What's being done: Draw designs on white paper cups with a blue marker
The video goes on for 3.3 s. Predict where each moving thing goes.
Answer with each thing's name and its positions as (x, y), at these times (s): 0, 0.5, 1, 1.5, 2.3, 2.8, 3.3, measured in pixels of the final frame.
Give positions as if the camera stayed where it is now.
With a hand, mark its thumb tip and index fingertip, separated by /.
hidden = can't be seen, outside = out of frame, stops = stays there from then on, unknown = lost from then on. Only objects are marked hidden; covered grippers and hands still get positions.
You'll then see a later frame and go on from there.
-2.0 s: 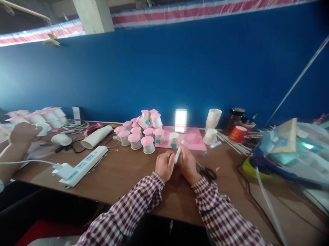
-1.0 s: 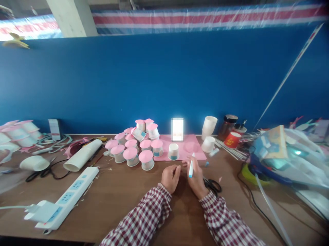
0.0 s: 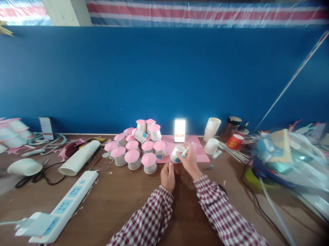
white marker with blue end: (186, 152) (194, 157) (193, 155) (181, 153) (189, 167) (183, 164) (184, 165)
white paper cup: (177, 154) (181, 161) (181, 156) (174, 154) stops
left hand: (172, 162)/(176, 165) (174, 160)/(177, 165) (176, 161)/(176, 164) (174, 162)/(177, 167) (175, 163)/(172, 155) stops
right hand: (179, 151)/(184, 142) (186, 159)/(188, 147) (184, 154)/(190, 145) (175, 155)/(178, 144) (184, 166)/(185, 157) (182, 163)/(181, 153) (181, 165)/(181, 155)

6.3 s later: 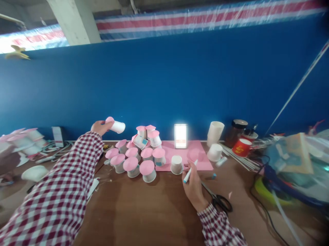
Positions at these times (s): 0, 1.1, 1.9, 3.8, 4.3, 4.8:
white marker with blue end: (189, 174) (210, 169) (209, 172) (210, 171) (206, 172) (202, 172)
paper cup with pink roof: (116, 126) (195, 159) (193, 162) (196, 157) (191, 158) (187, 161)
paper cup with pink roof: (148, 171) (148, 171) (148, 171) (130, 134) (130, 140) (130, 140)
left hand: (114, 120)/(107, 122) (171, 181)/(166, 166) (178, 181)/(172, 169) (136, 135)/(128, 135) (128, 129)/(124, 133) (154, 159)/(152, 152)
right hand: (184, 172)/(187, 161) (202, 164)/(204, 157) (201, 162)/(201, 159) (200, 164)/(202, 165) (197, 165)/(198, 165) (195, 166)/(196, 163)

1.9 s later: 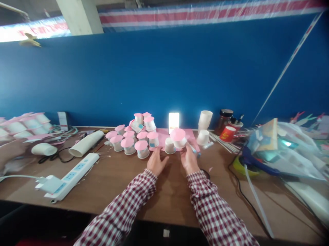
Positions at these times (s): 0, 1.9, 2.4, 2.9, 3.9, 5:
white marker with blue end: (193, 149) (193, 147) (190, 148) (186, 148) (176, 154) (175, 154)
paper cup with pink roof: (178, 139) (183, 137) (179, 138) (174, 138) (162, 141) (162, 141)
paper cup with pink roof: (142, 149) (128, 120) (128, 125) stops
left hand: (167, 157)/(163, 148) (133, 121)/(126, 121) (126, 115)/(123, 119) (146, 133)/(145, 130) (158, 143)/(165, 140) (157, 142)/(164, 140)
right hand: (186, 141)/(188, 140) (185, 141)/(188, 143) (183, 143)/(184, 144) (180, 142)/(182, 142) (170, 150)/(171, 145) (169, 151)/(170, 145)

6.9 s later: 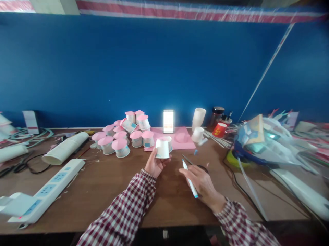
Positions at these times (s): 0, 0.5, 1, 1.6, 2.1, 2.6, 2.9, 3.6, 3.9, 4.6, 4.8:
white marker with blue end: (190, 180) (202, 172) (182, 155) (181, 154) (179, 158) (179, 157) (179, 157) (178, 157) (179, 157) stops
left hand: (156, 148)/(164, 147) (155, 147)/(162, 145) (150, 144)/(160, 144) (152, 144)/(159, 143) (156, 145)/(163, 144) stops
right hand: (186, 176)/(179, 170) (201, 169)/(195, 167) (176, 152)/(172, 146) (173, 151)/(172, 151) (171, 155)/(168, 155) (171, 155)/(169, 155) stops

